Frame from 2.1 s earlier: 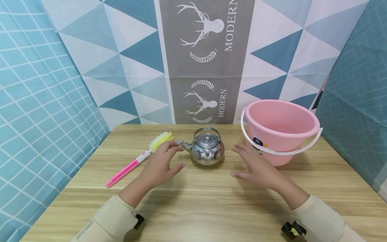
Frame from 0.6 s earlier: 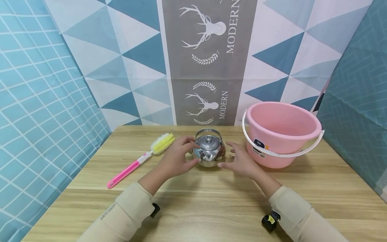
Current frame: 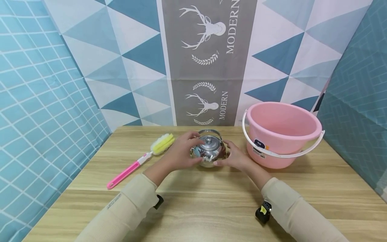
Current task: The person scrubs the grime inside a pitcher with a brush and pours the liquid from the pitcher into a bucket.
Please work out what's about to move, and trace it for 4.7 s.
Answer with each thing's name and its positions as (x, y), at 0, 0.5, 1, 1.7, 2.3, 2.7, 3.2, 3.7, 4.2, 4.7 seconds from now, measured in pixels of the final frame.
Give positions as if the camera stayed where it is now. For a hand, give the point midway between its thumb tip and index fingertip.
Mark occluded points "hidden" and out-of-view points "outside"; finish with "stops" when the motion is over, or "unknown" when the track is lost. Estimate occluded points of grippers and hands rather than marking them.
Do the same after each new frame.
round steel teapot lid: (209, 143) (209, 143) (209, 143) (210, 143) (210, 142) (210, 140) (207, 138) (199, 138) (188, 141) (179, 147)
left hand: (201, 153) (204, 146) (208, 145) (208, 143) (208, 141) (207, 137) (204, 137) (195, 138) (183, 142) (174, 149)

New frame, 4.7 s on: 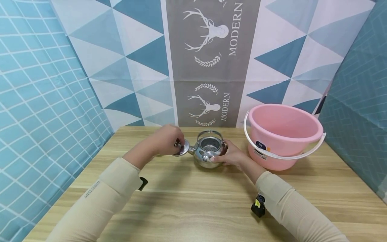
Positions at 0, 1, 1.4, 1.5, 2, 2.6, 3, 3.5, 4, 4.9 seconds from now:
round steel teapot lid: (181, 147) (171, 165) (169, 169) (169, 170) (168, 171) (168, 173) stops
left hand: (176, 148) (166, 166) (163, 170) (163, 170) (162, 171) (161, 173) (161, 174) (164, 171) (176, 169) (197, 155)

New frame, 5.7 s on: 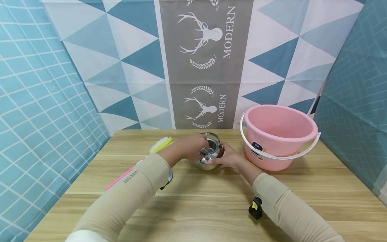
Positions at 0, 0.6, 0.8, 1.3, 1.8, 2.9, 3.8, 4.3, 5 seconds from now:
perforated steel strainer cup: (210, 146) (210, 146) (210, 146) (210, 146) (209, 146) (209, 144) (206, 143) (204, 142) (190, 144)
left hand: (201, 155) (202, 156) (202, 158) (204, 157) (202, 156) (202, 150) (200, 146) (199, 147) (181, 151)

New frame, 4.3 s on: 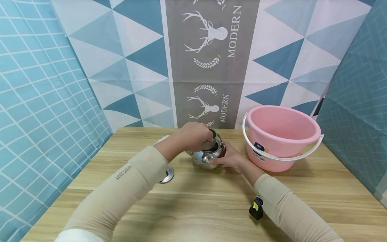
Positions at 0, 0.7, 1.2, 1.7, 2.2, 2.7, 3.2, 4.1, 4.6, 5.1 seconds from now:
perforated steel strainer cup: (207, 141) (193, 143) (181, 148) (171, 156) (161, 164) (151, 171) (145, 177) (145, 181) stops
left hand: (202, 146) (184, 149) (170, 155) (160, 162) (149, 171) (142, 178) (136, 181) (141, 186) (138, 177) (139, 164)

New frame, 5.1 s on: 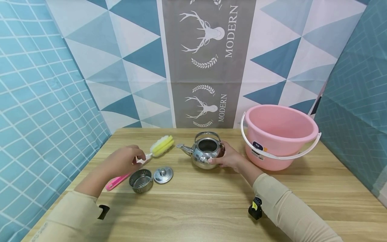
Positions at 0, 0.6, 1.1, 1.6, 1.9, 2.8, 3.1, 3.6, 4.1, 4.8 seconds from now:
pink-handled sponge brush: (141, 162) (141, 162) (141, 162) (139, 162) (139, 161) (139, 151) (138, 147) (138, 139) (148, 135) (164, 129)
left hand: (138, 165) (133, 161) (135, 166) (136, 166) (134, 166) (138, 155) (136, 150) (134, 144) (142, 140) (157, 134)

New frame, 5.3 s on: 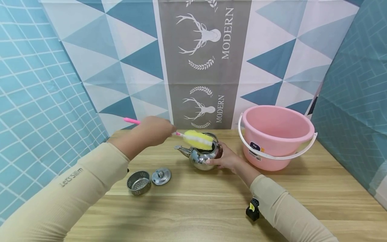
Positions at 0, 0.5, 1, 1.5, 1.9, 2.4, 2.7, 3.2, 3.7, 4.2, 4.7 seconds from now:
pink-handled sponge brush: (168, 131) (175, 131) (180, 132) (184, 134) (188, 135) (187, 137) (186, 137) (186, 138) (187, 136) (189, 134) (189, 133)
left hand: (166, 136) (170, 135) (177, 137) (184, 140) (187, 144) (187, 144) (187, 144) (187, 145) (190, 147) (187, 144) (187, 141)

